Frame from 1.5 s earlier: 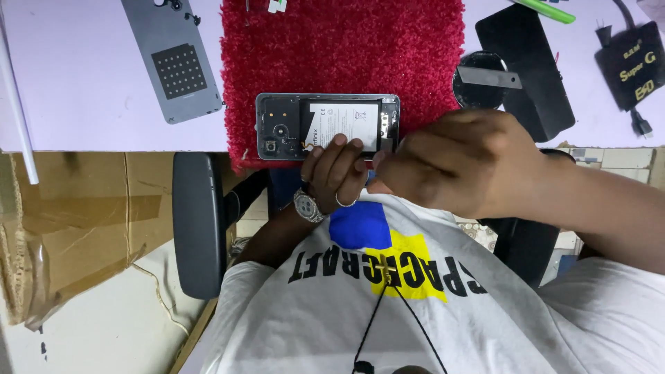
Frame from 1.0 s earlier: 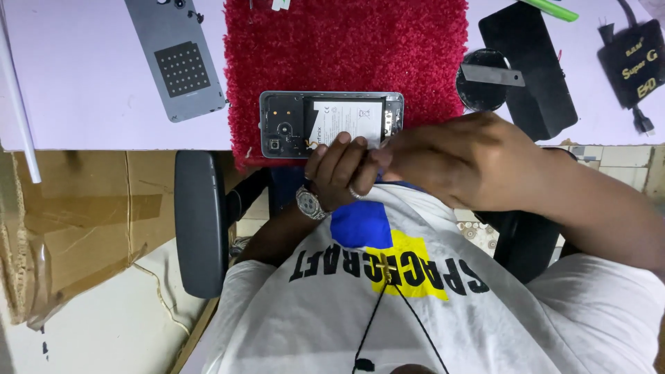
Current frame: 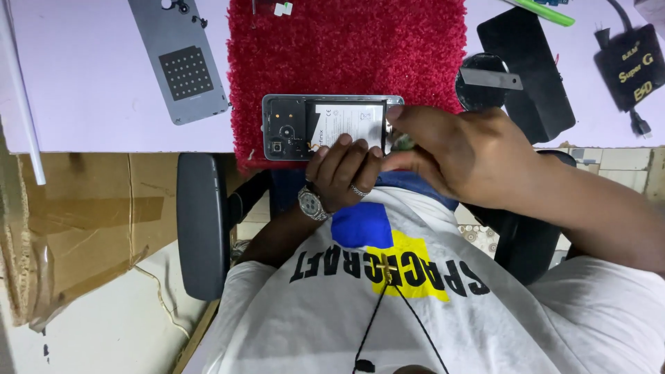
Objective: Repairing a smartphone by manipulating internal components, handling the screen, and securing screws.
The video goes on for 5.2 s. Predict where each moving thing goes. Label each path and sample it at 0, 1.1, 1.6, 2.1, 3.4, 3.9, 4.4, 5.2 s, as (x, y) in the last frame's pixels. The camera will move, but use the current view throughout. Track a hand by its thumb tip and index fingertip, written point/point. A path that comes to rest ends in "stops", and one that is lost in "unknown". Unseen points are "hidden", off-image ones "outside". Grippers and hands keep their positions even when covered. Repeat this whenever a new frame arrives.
smartphone with exposed battery: (332, 128) (333, 129) (333, 129) (331, 123) (338, 83) stops
green and black screwdriver: (402, 141) (445, 94) (438, 25) stops
left hand: (377, 150)/(375, 153) (376, 149)/(376, 154) (388, 196)/(361, 197) (363, 224)/(345, 217) (309, 117)/(306, 65) (275, 141)/(307, 61) (278, 138)/(302, 62) (278, 133)/(305, 66)
right hand: (388, 175)/(397, 133) (407, 122)/(450, 37) (348, 162)/(345, 108) (349, 143)/(328, 116) (381, 133)/(386, 70) (380, 138)/(393, 74) (382, 135)/(400, 71) (393, 178)/(371, 150)

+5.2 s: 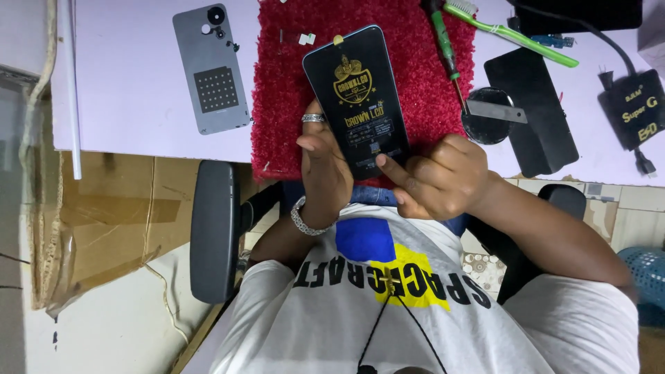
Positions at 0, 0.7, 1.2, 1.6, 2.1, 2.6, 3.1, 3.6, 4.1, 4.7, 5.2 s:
smartphone with exposed battery: (355, 102) (358, 102) (358, 102) (356, 101) (358, 103) (358, 102) (359, 102) (360, 104) (360, 105) (372, 119) (366, 104)
left hand: (296, 141)/(326, 83) (296, 142)/(335, 84) (295, 140)/(334, 82) (296, 140)/(330, 81) (296, 140)/(329, 83) (298, 136)/(334, 82) (296, 141)/(340, 87) (298, 140)/(337, 86) (364, 129)/(334, 87) (361, 172)/(340, 95) (280, 131)/(329, 68)
right hand: (399, 190)/(381, 163) (404, 190)/(386, 167) (410, 189)/(398, 168) (384, 192)/(364, 162) (404, 203)/(391, 180) (400, 200)/(389, 177) (400, 203)/(397, 187) (394, 225)/(406, 193) (402, 178)/(423, 139) (389, 185)/(386, 121) (417, 182)/(377, 112)

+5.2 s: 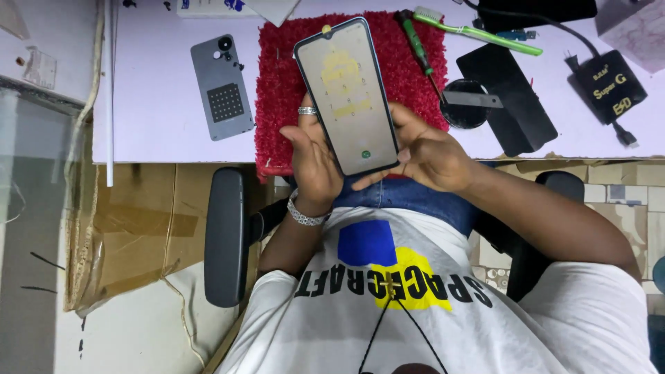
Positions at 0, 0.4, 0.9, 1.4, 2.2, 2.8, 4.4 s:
smartphone with exposed battery: (348, 98) (348, 93) (350, 102) (359, 100) (368, 117) (374, 123) (361, 125)
blue and gray phone back cover: (222, 88) (222, 88) (222, 88) (222, 88) (222, 88) (222, 88) (263, 31)
left hand: (277, 126)/(318, 75) (280, 122)/(322, 71) (286, 127)/(328, 77) (315, 129)/(328, 96) (233, 141)/(211, 120) (223, 117)/(195, 104) (263, 29)/(244, 22)
right hand: (397, 159)/(357, 103) (382, 165)/(358, 98) (389, 154)/(359, 102) (392, 148)/(368, 119) (397, 125)/(366, 110) (397, 160)/(375, 119) (368, 70)/(365, 57)

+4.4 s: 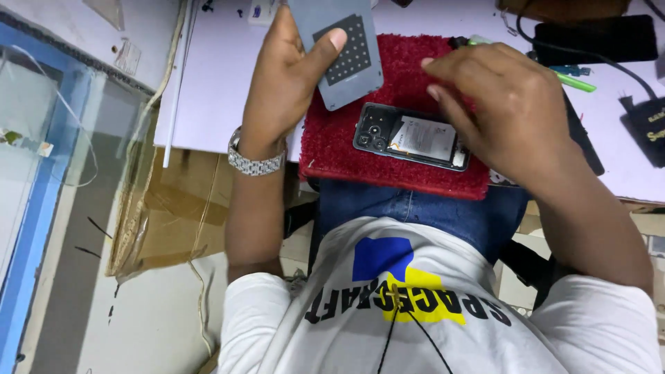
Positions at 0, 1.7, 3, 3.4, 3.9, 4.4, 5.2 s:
blue and gray phone back cover: (336, 36) (336, 77) (333, 82) (335, 88) (333, 89) (333, 90) (319, 88)
left hand: (340, 34)/(321, 26) (334, 94)/(326, 87) (331, 99)/(324, 60) (327, 86)/(333, 74) (326, 89)/(334, 90) (326, 87)/(337, 86) (313, 79)/(319, 83)
right hand: (430, 84)/(429, 72) (385, 8)/(381, 0) (360, 54)/(351, 29) (342, 74)/(348, 63) (341, 82)/(342, 72) (344, 83)/(343, 72) (330, 76)/(328, 64)

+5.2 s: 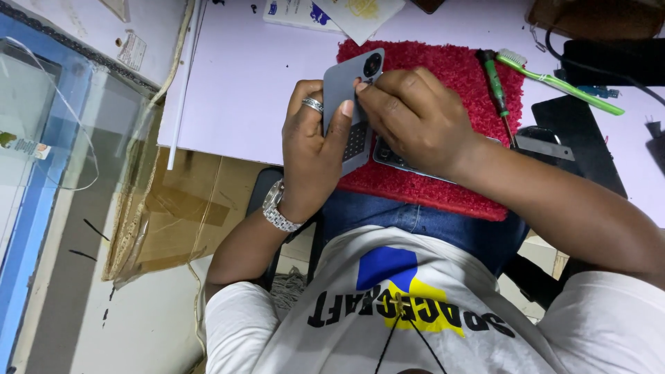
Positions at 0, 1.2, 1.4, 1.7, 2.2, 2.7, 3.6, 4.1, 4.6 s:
blue and gray phone back cover: (350, 110) (350, 130) (336, 121) (346, 118) (354, 121) (349, 128) (339, 111) (364, 106) (357, 111)
left hand: (345, 101)/(347, 103) (340, 107)/(353, 93) (328, 100)/(339, 83) (338, 107)/(343, 96) (345, 114)/(353, 98) (340, 111)/(349, 92) (327, 110)/(334, 100) (359, 118)/(357, 101) (358, 119)/(367, 100)
right hand: (362, 98)/(361, 86) (386, 99)/(392, 99) (389, 84)/(392, 89) (355, 102)/(367, 87) (373, 90)/(381, 95) (382, 92)/(389, 94) (384, 93)/(380, 88) (374, 91)/(377, 90) (375, 101)/(380, 107)

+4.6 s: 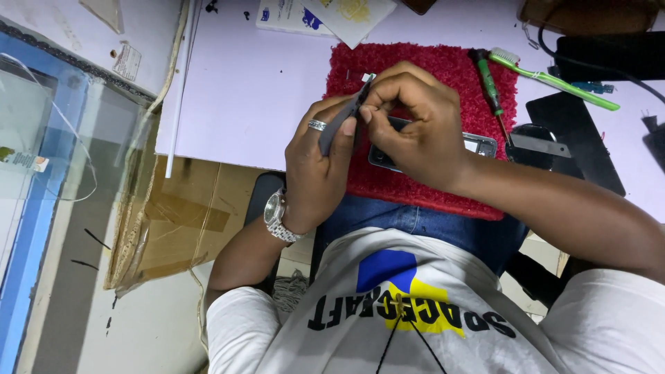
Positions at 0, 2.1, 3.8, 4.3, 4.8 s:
blue and gray phone back cover: (347, 114) (336, 130) (304, 93) (290, 82) (295, 74)
left hand: (349, 123)/(357, 103) (348, 118)/(353, 89) (294, 77)/(301, 43) (275, 78)/(274, 43) (288, 79)/(273, 38)
right hand: (365, 104)/(369, 109) outside/(417, 20) (400, 55)/(384, 22) (375, 112)/(353, 110) (374, 92)/(361, 79)

